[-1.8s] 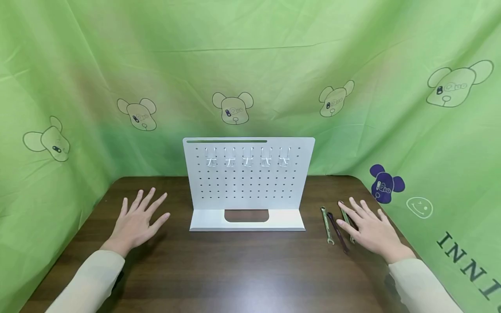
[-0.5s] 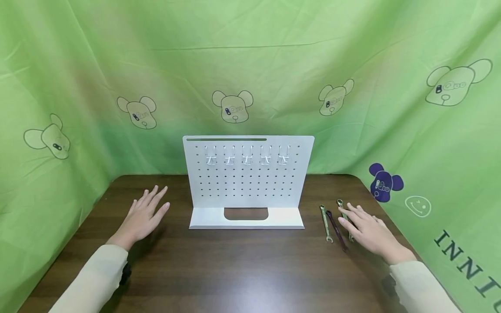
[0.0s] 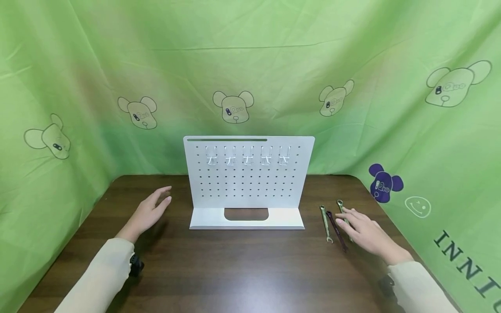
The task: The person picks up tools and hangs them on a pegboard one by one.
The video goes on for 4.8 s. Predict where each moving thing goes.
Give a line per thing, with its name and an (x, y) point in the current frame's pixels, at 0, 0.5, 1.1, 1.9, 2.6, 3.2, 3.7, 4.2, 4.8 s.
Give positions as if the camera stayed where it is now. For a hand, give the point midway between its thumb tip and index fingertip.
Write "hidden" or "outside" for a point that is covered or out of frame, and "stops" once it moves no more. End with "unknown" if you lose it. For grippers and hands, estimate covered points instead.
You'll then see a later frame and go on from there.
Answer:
left hand: (184, 192) (190, 176) (197, 147) (202, 139) stops
right hand: (350, 218) (346, 219) (341, 220) (343, 220) (337, 222) (337, 220) (334, 225) stops

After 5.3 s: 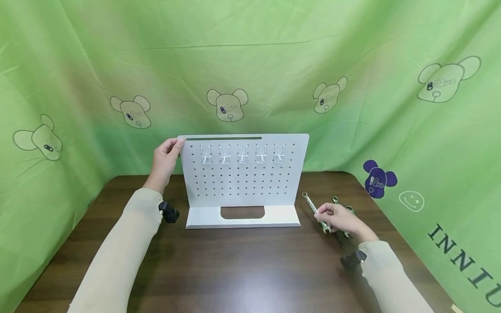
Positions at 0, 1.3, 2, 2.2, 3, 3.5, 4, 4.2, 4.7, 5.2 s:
small silver wrench: (315, 212) (272, 209) (240, 207) (234, 203) (214, 190) (211, 185) (211, 185) (211, 184) (209, 182) (206, 173)
right hand: (329, 217) (287, 214) (254, 211) (247, 208) (228, 195) (225, 190) (225, 191) (224, 190) (225, 184) (230, 183)

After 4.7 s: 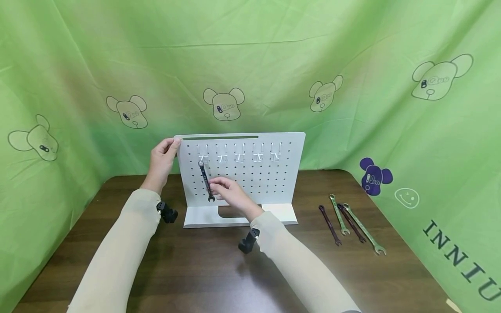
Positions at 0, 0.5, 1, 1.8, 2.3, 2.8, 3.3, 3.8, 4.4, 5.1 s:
right hand: (223, 183) (227, 182) (231, 183) (260, 191) (282, 196) (310, 204) (334, 212) (347, 220) (341, 224) (341, 225)

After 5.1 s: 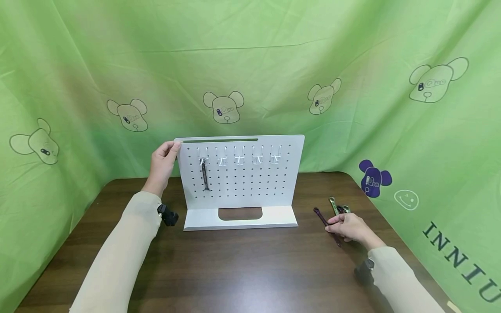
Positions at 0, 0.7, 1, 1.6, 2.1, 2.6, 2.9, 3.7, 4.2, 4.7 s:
purple wrench: (328, 226) (326, 225) (326, 224) (322, 220) (310, 216) (286, 215) (271, 211) (236, 201) (229, 191) (227, 187)
right hand: (340, 227) (340, 229) (340, 229) (335, 224) (322, 220) (299, 219) (284, 216) (249, 204) (241, 195) (240, 190)

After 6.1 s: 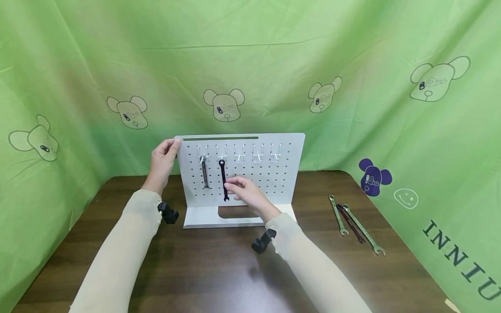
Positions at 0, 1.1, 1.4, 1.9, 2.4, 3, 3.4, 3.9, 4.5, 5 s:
right hand: (238, 183) (248, 187) (256, 190) (277, 198) (304, 205) (334, 208) (350, 208) (352, 212) (349, 215) (347, 218)

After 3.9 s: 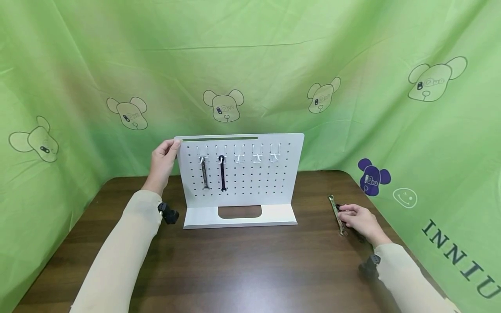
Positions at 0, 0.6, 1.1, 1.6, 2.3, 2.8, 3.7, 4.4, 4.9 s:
medium silver wrench: (337, 215) (337, 215) (334, 216) (330, 216) (331, 214) (329, 214) (325, 209) (315, 203) (304, 201)
right hand: (351, 212) (348, 214) (346, 217) (346, 224) (345, 219) (344, 218) (341, 212) (331, 210) (322, 208)

